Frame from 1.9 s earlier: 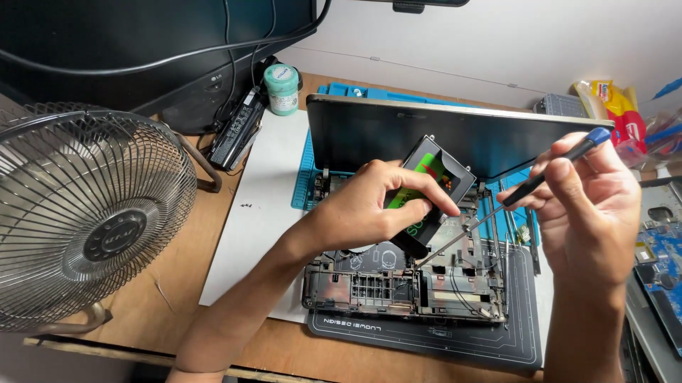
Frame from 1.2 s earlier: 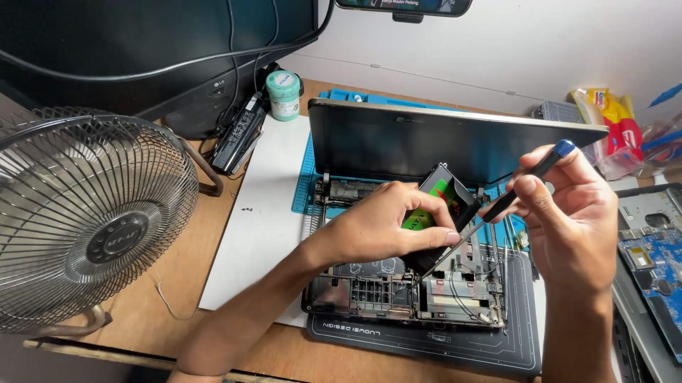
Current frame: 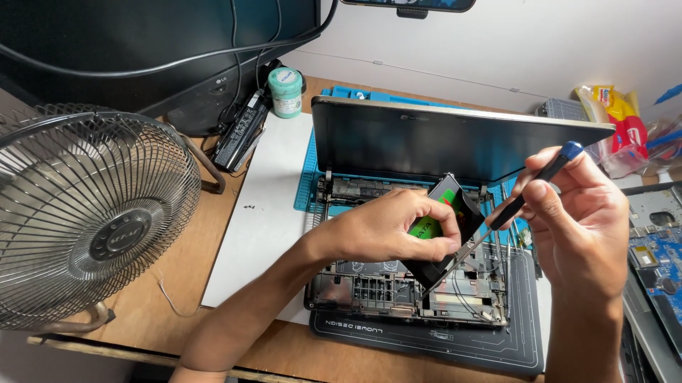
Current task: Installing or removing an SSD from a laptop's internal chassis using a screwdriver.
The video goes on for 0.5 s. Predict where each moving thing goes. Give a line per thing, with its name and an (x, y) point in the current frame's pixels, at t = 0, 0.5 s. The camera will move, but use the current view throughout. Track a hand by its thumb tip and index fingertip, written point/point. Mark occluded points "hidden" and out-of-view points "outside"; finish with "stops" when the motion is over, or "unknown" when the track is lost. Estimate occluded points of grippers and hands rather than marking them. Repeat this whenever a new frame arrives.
black screwdriver with blue cap: (501, 219) (601, 221)
left hand: (455, 249)/(448, 256) (451, 231)/(443, 239)
right hand: (531, 183)/(529, 163) (681, 198)/(674, 169)

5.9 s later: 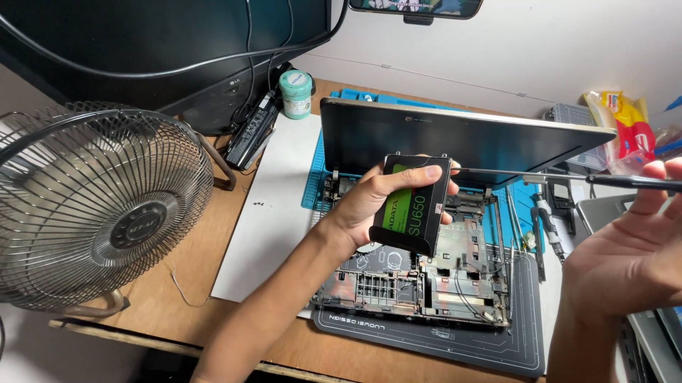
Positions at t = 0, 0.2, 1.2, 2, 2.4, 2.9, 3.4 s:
black SSD with green label in a caddy: (410, 204) (396, 210) (385, 217) (409, 206) (429, 231) (446, 244) (453, 259)
black screwdriver with blue cap: (589, 179) (570, 178) (553, 184) (578, 182) (543, 188) (522, 198) (511, 214)
left hand: (435, 173)/(454, 173) (418, 183)/(437, 180) (402, 190)/(418, 188) (446, 191)/(436, 139) (461, 201)/(474, 224) (494, 243)/(488, 237) (494, 256)/(493, 255)
right hand: outside (675, 196)/(668, 169) (631, 190)/outside (638, 162)/outside (575, 154)/(648, 109) (533, 170)/(579, 115) (516, 184)/(540, 123)

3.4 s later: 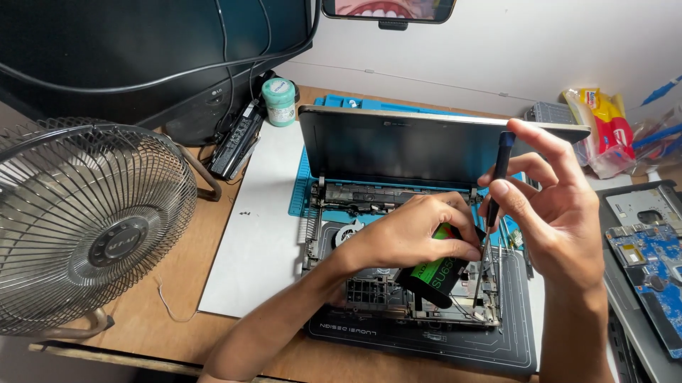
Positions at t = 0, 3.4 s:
black SSD with green label in a caddy: (438, 263) (432, 219)
black screwdriver with blue cap: (491, 216) (597, 175)
left hand: (478, 258)/(478, 257) (454, 178)/(468, 178)
right hand: (495, 186)/(515, 125) (673, 183)/outside

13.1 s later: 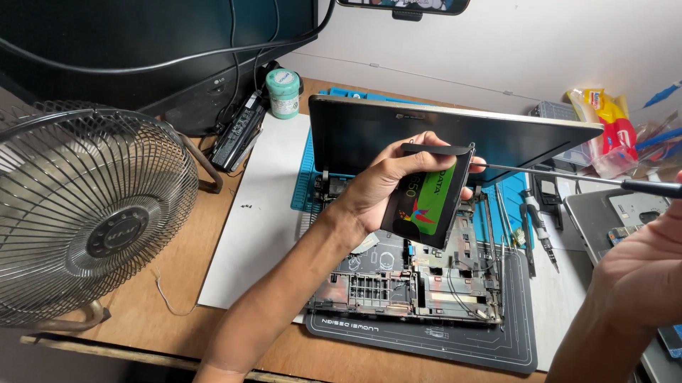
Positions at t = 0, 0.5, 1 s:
black SSD with green label in a caddy: (428, 196) (431, 192) (412, 157)
left hand: (446, 161)/(440, 153) (448, 155)/(445, 154) (421, 119)/(442, 125)

